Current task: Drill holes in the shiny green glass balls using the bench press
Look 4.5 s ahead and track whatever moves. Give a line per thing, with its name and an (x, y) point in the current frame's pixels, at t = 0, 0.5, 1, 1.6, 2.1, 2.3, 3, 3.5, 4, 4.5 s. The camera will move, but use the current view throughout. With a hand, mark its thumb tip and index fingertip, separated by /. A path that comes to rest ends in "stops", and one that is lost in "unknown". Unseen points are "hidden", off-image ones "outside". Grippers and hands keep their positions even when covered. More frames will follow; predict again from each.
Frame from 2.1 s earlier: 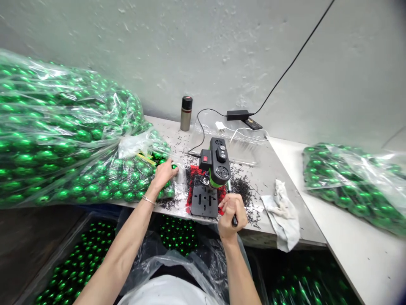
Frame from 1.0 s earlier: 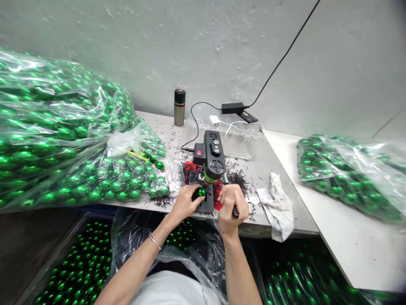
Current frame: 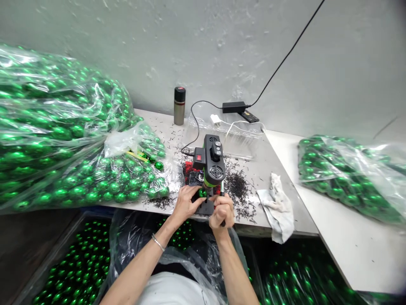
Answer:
black drill press lever handle: (223, 214) (238, 205) (233, 209) (234, 208) (237, 207) (234, 210) (224, 215) (219, 213) (235, 209) (230, 211)
shiny green ball: hidden hidden hidden (184, 181) (201, 193) (198, 195) (202, 194) (202, 193) (194, 209) hidden
left hand: (204, 197)/(203, 189) (198, 204)/(197, 194) (163, 167)/(165, 164) (189, 182)/(188, 177) (201, 197)/(201, 188) (200, 198)/(201, 189) (204, 197)/(203, 189) (204, 197)/(203, 189) (196, 212)/(195, 197) (166, 174)/(165, 177)
right hand: (221, 210)/(213, 213) (232, 193)/(223, 204) (230, 195)/(220, 205) (232, 193)/(222, 204) (232, 192)/(223, 204) (230, 196)/(220, 205) (223, 209)/(213, 214) (219, 210)/(211, 214) (230, 195)/(222, 206) (227, 201)/(218, 210)

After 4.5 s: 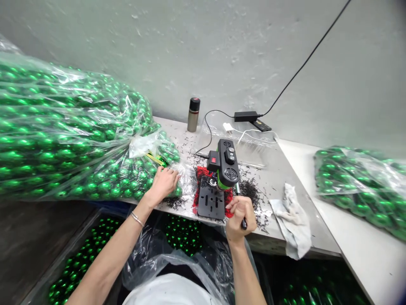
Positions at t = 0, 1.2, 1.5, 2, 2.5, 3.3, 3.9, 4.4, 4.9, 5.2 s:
black drill press lever handle: (242, 215) (243, 216) (250, 208) (248, 213) (237, 219) (235, 219) (243, 215) (241, 217) (250, 210) (250, 210)
shiny green ball: hidden (201, 186) (210, 192) (214, 198) (213, 198) (214, 198) hidden hidden hidden hidden
shiny green ball: hidden hidden hidden hidden hidden hidden hidden hidden (198, 188) (208, 194)
left hand: (180, 176)/(178, 179) (202, 184)/(201, 182) (213, 195)/(211, 188) (214, 201)/(214, 192) (215, 201)/(213, 193) (215, 201)/(214, 193) (184, 186)/(188, 181) (183, 167)/(184, 166) (202, 187)/(200, 184) (212, 196)/(209, 190)
right hand: (240, 205)/(230, 214) (240, 204)/(231, 214) (246, 194)/(236, 206) (243, 198)/(234, 208) (236, 210)/(228, 217) (236, 212)/(228, 219) (242, 203)/(232, 215) (240, 205)/(231, 215) (247, 196)/(236, 207) (246, 195)/(236, 207)

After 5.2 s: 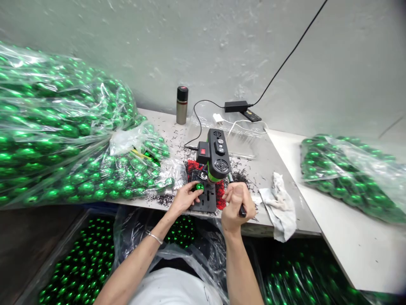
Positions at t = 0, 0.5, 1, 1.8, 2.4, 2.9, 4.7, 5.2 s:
black drill press lever handle: (240, 202) (234, 208) (226, 211) (242, 200) (235, 206) (234, 207) (241, 197) (241, 197)
shiny green ball: hidden hidden hidden hidden hidden (173, 178) (217, 257) hidden
left hand: (203, 190)/(201, 183) (205, 195)/(204, 185) (205, 196)/(205, 186) (202, 196)/(199, 186) (170, 171)/(172, 172) (175, 181)/(175, 175) (221, 251)/(222, 262) (167, 174)/(170, 166)
right hand: (236, 188)/(226, 200) (231, 196)/(221, 206) (225, 206)/(215, 211) (236, 187)/(226, 197) (231, 193)/(222, 203) (232, 195)/(222, 204) (211, 256)/(211, 241) unknown

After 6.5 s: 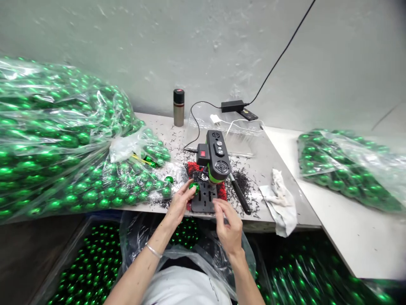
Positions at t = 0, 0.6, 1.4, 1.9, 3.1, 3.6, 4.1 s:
black drill press lever handle: (241, 197) (240, 201) (229, 210) (234, 209) (245, 200) stops
shiny green ball: (194, 187) (205, 192) (206, 194) (207, 193) hidden hidden hidden
shiny green ball: (169, 180) (169, 180) (169, 180) (169, 180) (193, 185) (204, 190) (206, 192)
left hand: (196, 187)/(195, 182) (205, 195)/(203, 187) (207, 196)/(205, 188) (208, 196)/(205, 188) (197, 184)/(193, 179) (206, 194)/(204, 184) (207, 194)/(206, 186)
right hand: (218, 207)/(212, 203) (234, 206)/(238, 195) (227, 210)/(219, 213) (232, 202)/(225, 211) (237, 186)/(230, 201) (236, 187)/(230, 201) (235, 188)/(227, 198)

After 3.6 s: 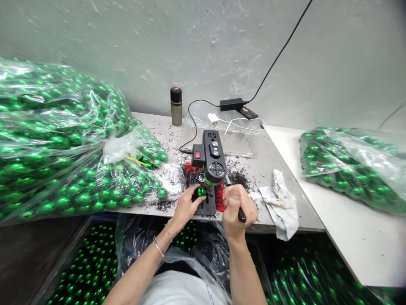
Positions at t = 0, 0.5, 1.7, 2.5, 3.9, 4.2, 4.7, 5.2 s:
black drill press lever handle: (239, 207) (237, 209) (228, 215) (222, 214) (233, 212) (233, 211) (239, 205) (240, 203)
shiny green ball: hidden hidden hidden hidden (171, 181) (174, 181) (179, 180) (198, 192)
left hand: (203, 196)/(201, 186) (204, 196)/(204, 188) (204, 198)/(204, 189) (204, 197)/(204, 189) (174, 184)/(174, 175) (177, 184)/(178, 181) (183, 176)/(183, 174) (202, 194)/(201, 186)
right hand: (231, 191)/(224, 206) (230, 192)/(222, 203) (224, 206)/(217, 214) (219, 211)/(213, 216) (228, 197)/(219, 210) (228, 198)/(219, 210) (234, 189)/(224, 204) (234, 187)/(225, 204)

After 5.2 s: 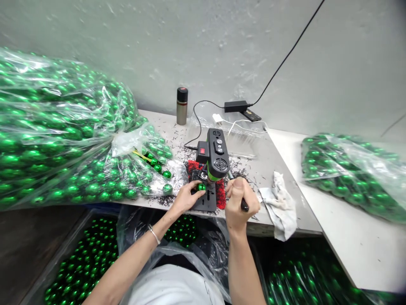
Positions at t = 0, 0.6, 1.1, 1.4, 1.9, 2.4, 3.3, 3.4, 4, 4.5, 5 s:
black drill press lever handle: (241, 197) (232, 209) (225, 211) (230, 209) (234, 204) (234, 204) (234, 205) (233, 206) (225, 210) (225, 211) (235, 203)
shiny green ball: (201, 187) (205, 190) (205, 189) (203, 191) (186, 224) hidden hidden hidden hidden hidden hidden
shiny green ball: (167, 175) (167, 175) (167, 175) (167, 175) (167, 174) (184, 176) (205, 191) (205, 190) (204, 191) (205, 190) (188, 207)
left hand: (203, 191)/(203, 183) (207, 195)/(206, 186) (207, 195)/(206, 186) (206, 195)/(205, 186) (172, 177)/(171, 174) (190, 178)/(190, 174) (207, 195)/(206, 187) (206, 194)/(206, 186) (205, 194)/(206, 187) (207, 193)/(206, 185) (181, 185)/(178, 174)
right hand: (236, 181)/(227, 197) (227, 198)/(220, 207) (224, 207)/(215, 211) (229, 199)/(221, 208) (231, 190)/(222, 202) (231, 191)/(222, 203) (230, 193)/(221, 204) (230, 193)/(221, 203) (224, 206)/(215, 209) (225, 202)/(218, 208) (232, 189)/(223, 201)

